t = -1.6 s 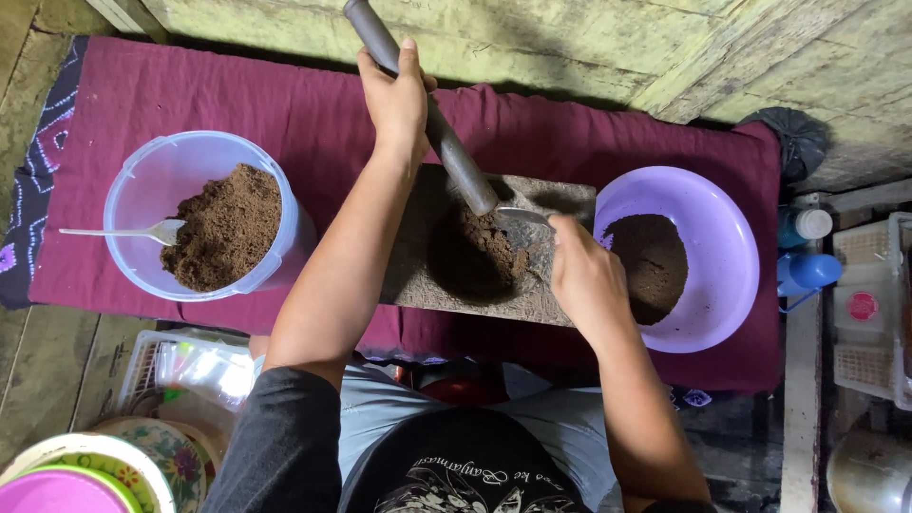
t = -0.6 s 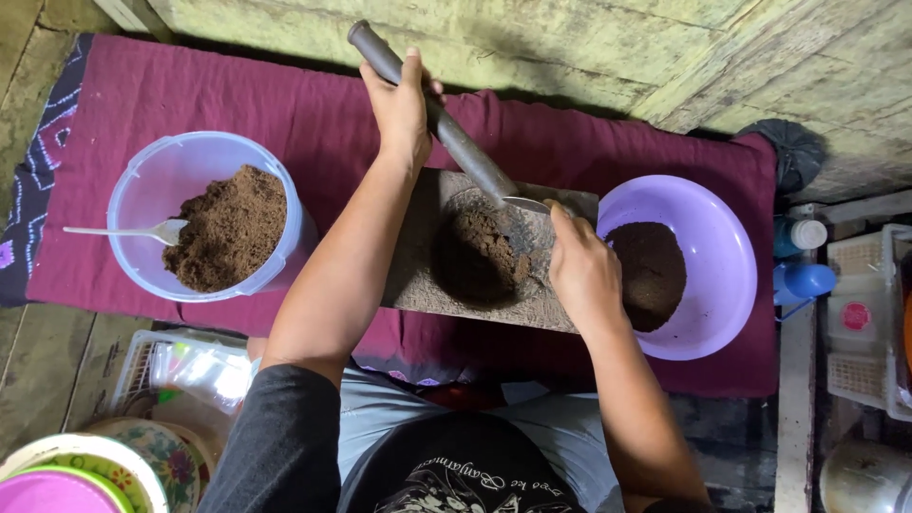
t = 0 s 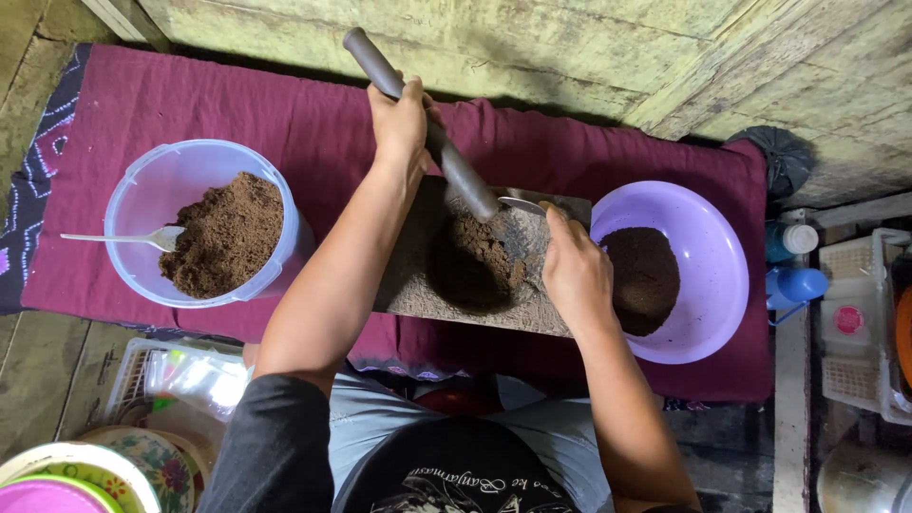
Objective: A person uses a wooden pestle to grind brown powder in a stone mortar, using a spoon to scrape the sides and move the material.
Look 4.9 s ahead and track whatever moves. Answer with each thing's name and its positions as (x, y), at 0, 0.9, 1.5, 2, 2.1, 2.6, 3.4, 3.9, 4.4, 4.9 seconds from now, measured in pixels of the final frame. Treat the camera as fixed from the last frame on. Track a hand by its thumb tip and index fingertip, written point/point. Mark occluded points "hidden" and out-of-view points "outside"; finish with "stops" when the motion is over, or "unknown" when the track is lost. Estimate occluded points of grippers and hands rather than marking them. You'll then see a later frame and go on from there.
dark wooden pestle: (425, 125) (415, 154) (415, 157) (414, 157) (413, 157) (416, 152) (405, 152) stops
metal spoon: (544, 211) (543, 238) (539, 248) (540, 241) (539, 241) (534, 245) (512, 250) (506, 259) (536, 239) (527, 245)
left hand: (415, 80)/(400, 74) (398, 115)/(383, 112) (394, 118)/(386, 124) (393, 117)/(384, 126) (392, 117)/(384, 123) (392, 112)/(384, 120) (389, 111)/(365, 96) (388, 112)/(366, 100) (386, 111)/(365, 99) (360, 85)/(375, 98)
right hand: (559, 240)/(551, 208) (561, 269)/(545, 233) (555, 279)/(538, 232) (557, 279)/(540, 227) (557, 280)/(539, 227) (557, 275)/(522, 229) (537, 274)/(498, 236) (533, 282)/(491, 244) (546, 264)/(525, 225) (531, 266)/(509, 239)

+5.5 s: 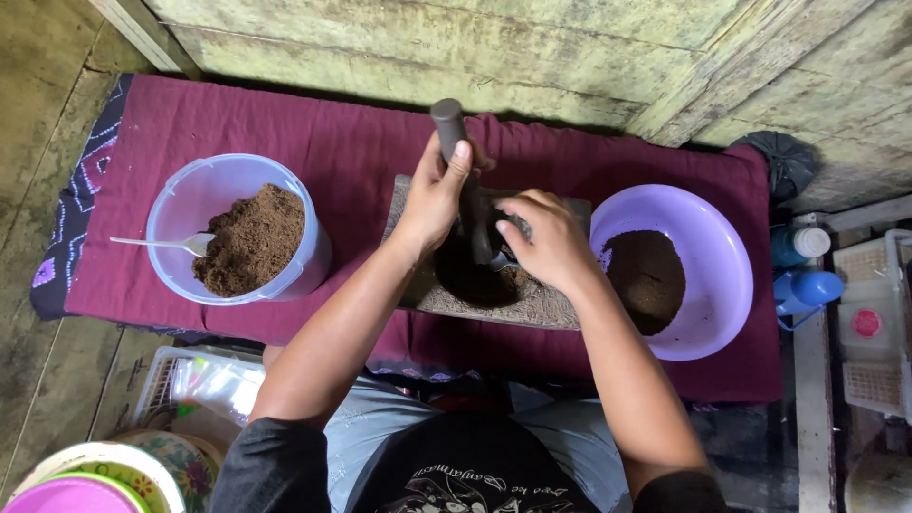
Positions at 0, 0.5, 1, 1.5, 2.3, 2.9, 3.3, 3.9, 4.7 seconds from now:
dark wooden pestle: (465, 182) (475, 180) (474, 188) (444, 201) (402, 218) (341, 240) (350, 237) (375, 244) (379, 246)
left hand: (464, 140)/(473, 147) (460, 100)/(473, 126) (424, 129)/(502, 122) (415, 149)/(411, 151) (327, 275)/(317, 236) (325, 303)/(311, 300) (342, 297)/(336, 302) (370, 287)/(361, 295) (374, 309)/(355, 303)
right hand: (504, 221)/(499, 211) (498, 219)/(494, 207) (510, 211)/(498, 198) (522, 205)/(502, 194) (476, 175)/(464, 164) (367, 157)/(361, 159) (364, 161)/(363, 156) (449, 196)/(431, 190) (489, 256)/(476, 247)

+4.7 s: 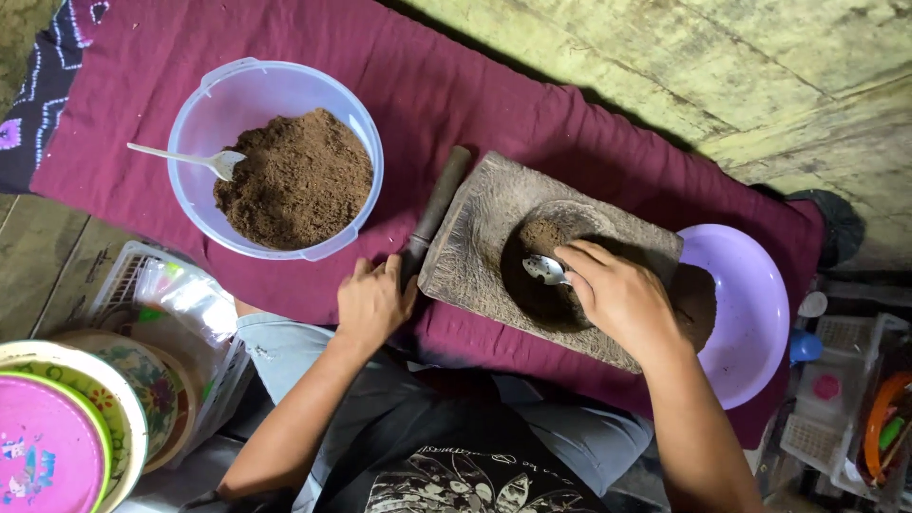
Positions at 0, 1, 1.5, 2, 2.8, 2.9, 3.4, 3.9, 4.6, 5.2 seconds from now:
metal spoon: (566, 278) (566, 276) (585, 259) (544, 240) (577, 288) (574, 274) (573, 243) (577, 210) (567, 243) (576, 269)
left hand: (414, 282)/(393, 270) (555, 157)/(532, 165) (541, 143)/(531, 156) (526, 126)/(529, 138) (565, 170)/(540, 177) (558, 164)/(533, 174) (555, 160)/(528, 174) (559, 158)/(516, 174) (563, 157)/(522, 170) (564, 157)/(523, 172)
right hand: (576, 274)/(560, 257) (579, 294)/(590, 283) (625, 289)/(613, 273) (592, 253)/(580, 249) (600, 305)/(596, 298) (600, 283)/(588, 277) (595, 258)/(579, 255) (583, 207)/(589, 217) (580, 265)/(588, 275) (586, 270)/(591, 275)

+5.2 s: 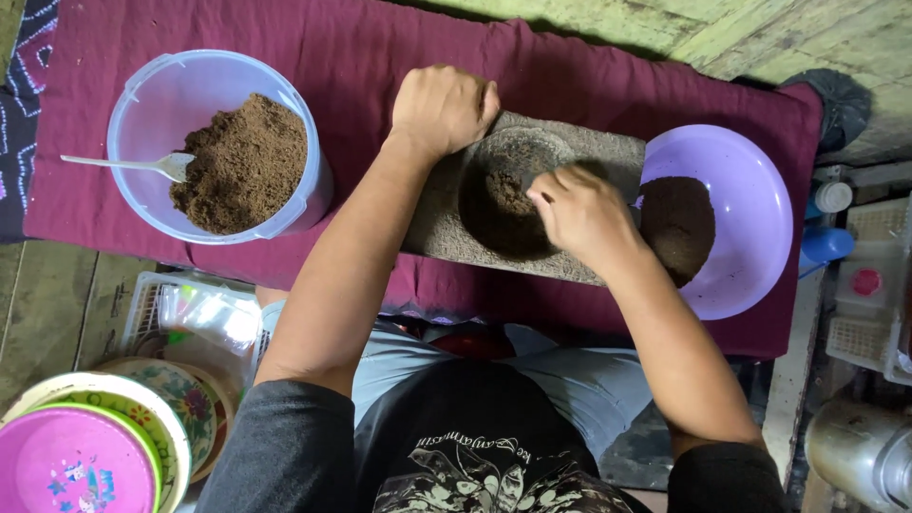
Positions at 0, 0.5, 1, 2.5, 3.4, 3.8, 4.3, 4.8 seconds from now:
metal spoon: (539, 200) (536, 212) (540, 164) (535, 189) (545, 181) (533, 150) (541, 183) (533, 178)
right hand: (537, 193)/(543, 196) (526, 206)/(547, 217) (535, 165)/(514, 171) (538, 183)/(533, 190) (540, 176)/(532, 189) (551, 174)/(528, 171) (544, 193)/(533, 201) (563, 185)/(532, 186)

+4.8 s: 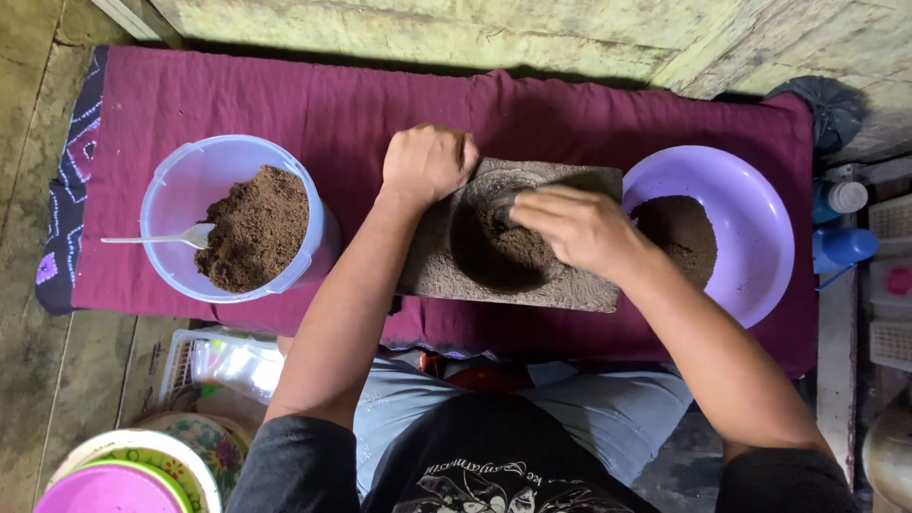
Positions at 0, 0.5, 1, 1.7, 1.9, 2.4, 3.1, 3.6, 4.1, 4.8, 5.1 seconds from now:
metal spoon: (516, 214) (539, 219) (520, 223) (507, 229) (492, 212) (539, 228) (521, 234) (541, 204) (536, 206) (538, 210) (532, 231)
right hand: (544, 217)/(515, 221) (546, 217)/(533, 220) (522, 225)/(520, 230) (509, 233)/(495, 229) (496, 220)/(485, 219) (545, 224)/(531, 233) (531, 219)/(513, 228) (557, 196)/(544, 198) (541, 196)/(535, 198) (541, 209)/(536, 215) (542, 224)/(535, 227)

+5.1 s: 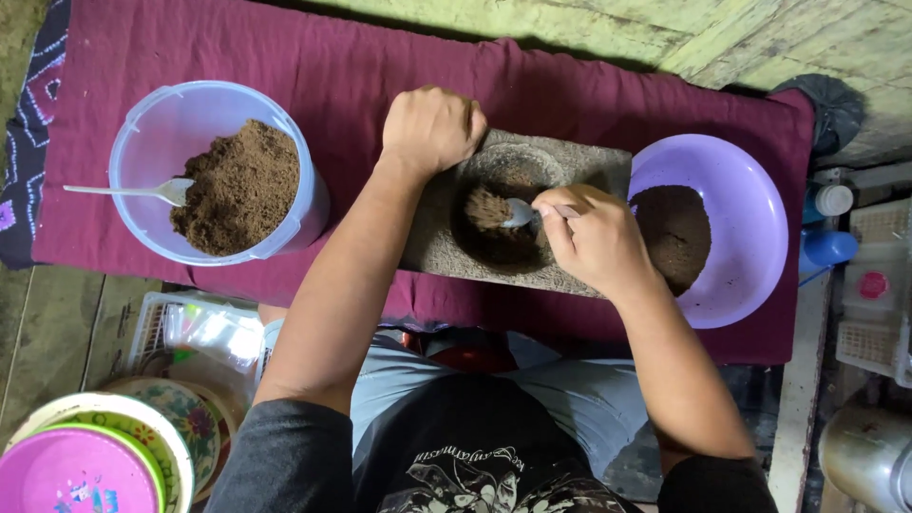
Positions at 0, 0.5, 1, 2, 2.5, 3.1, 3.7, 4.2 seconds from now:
metal spoon: (540, 212) (538, 176) (547, 195) (538, 190) (538, 190) (520, 223) (536, 235) (523, 208)
right hand: (552, 206)/(543, 208) (552, 167)/(537, 174) (561, 186)/(546, 185) (537, 179)/(534, 189) (546, 192)/(542, 200) (497, 227)/(494, 242) (533, 224)/(537, 246) (509, 202)/(505, 210)

